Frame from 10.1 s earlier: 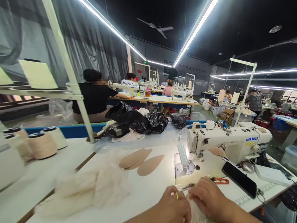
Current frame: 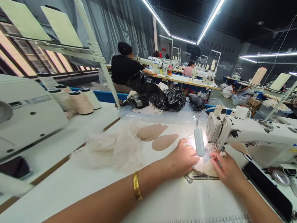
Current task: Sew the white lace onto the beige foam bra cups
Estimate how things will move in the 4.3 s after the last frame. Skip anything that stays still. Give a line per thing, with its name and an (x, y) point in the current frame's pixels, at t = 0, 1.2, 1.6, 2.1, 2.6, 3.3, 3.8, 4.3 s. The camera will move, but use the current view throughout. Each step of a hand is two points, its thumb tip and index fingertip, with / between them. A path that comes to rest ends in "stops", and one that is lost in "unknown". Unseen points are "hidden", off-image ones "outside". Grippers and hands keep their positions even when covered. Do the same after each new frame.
beige foam bra cup with white lace attached: (204, 162) (193, 147) (188, 137) stops
white lace piece: hidden hidden (113, 144) (171, 203) outside (176, 210) (181, 194) (178, 198)
beige foam bra cup: (151, 131) (151, 131) (151, 131) (151, 131) (151, 131) (151, 131) (152, 134) (168, 148)
left hand: (191, 162)/(191, 166) (200, 165)/(200, 167) (146, 162)/(148, 156) (157, 216)/(156, 218) (145, 197)/(159, 215) (168, 196)/(171, 191) (160, 140)/(160, 134) (163, 144)/(163, 148)
right hand: (214, 160)/(210, 158) (212, 165)/(207, 163) (211, 166)/(206, 163) (185, 198)/(183, 177) (176, 208)/(176, 187) (189, 191)/(189, 197) (190, 164)/(193, 173) (196, 160)/(191, 167)

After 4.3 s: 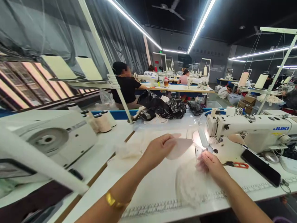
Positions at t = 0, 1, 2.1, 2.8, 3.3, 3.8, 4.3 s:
white lace piece: (193, 183) (196, 162) (179, 151) (180, 152) (181, 152) (182, 150) (184, 145)
beige foam bra cup: (179, 147) (192, 158) (199, 155) (204, 159) (205, 159) (205, 159) (205, 156)
left hand: (174, 144)/(175, 148) (190, 155)/(183, 159) (195, 161)/(193, 166) (200, 162)/(199, 167) (201, 163)/(201, 168) (202, 160)/(201, 165) (203, 154)/(201, 158)
right hand: (202, 153)/(199, 160) (204, 156)/(199, 160) (207, 159)/(202, 163) (213, 166)/(207, 170) (214, 168)/(208, 173) (212, 162)/(212, 167) (212, 157)/(207, 157)

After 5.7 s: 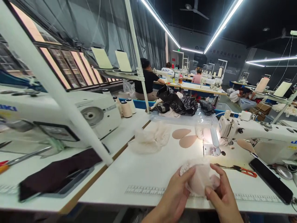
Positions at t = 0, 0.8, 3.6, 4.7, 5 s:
white lace piece: (193, 170) (193, 171) (210, 171) (216, 172) (216, 172)
beige foam bra cup: (203, 179) (206, 182) (211, 160) (216, 161) (216, 161)
left hand: (197, 165)/(197, 162) (202, 165)/(204, 164) (203, 168)/(207, 170) (208, 167)/(207, 169) (205, 166)/(206, 168)
right hand: (207, 186)/(211, 165) (216, 186)/(221, 168) (218, 159)/(212, 161) (223, 157)/(214, 158) (223, 158)/(214, 158)

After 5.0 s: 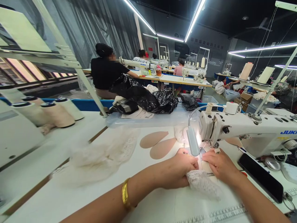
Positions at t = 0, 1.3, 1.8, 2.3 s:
white lace piece: (202, 182) (199, 171) (203, 161) (198, 163)
beige foam bra cup: (202, 167) (199, 163) (201, 155) (199, 155)
right hand: (211, 160)/(201, 162) (212, 168)/(202, 169) (213, 157)/(207, 156) (211, 161)/(204, 157)

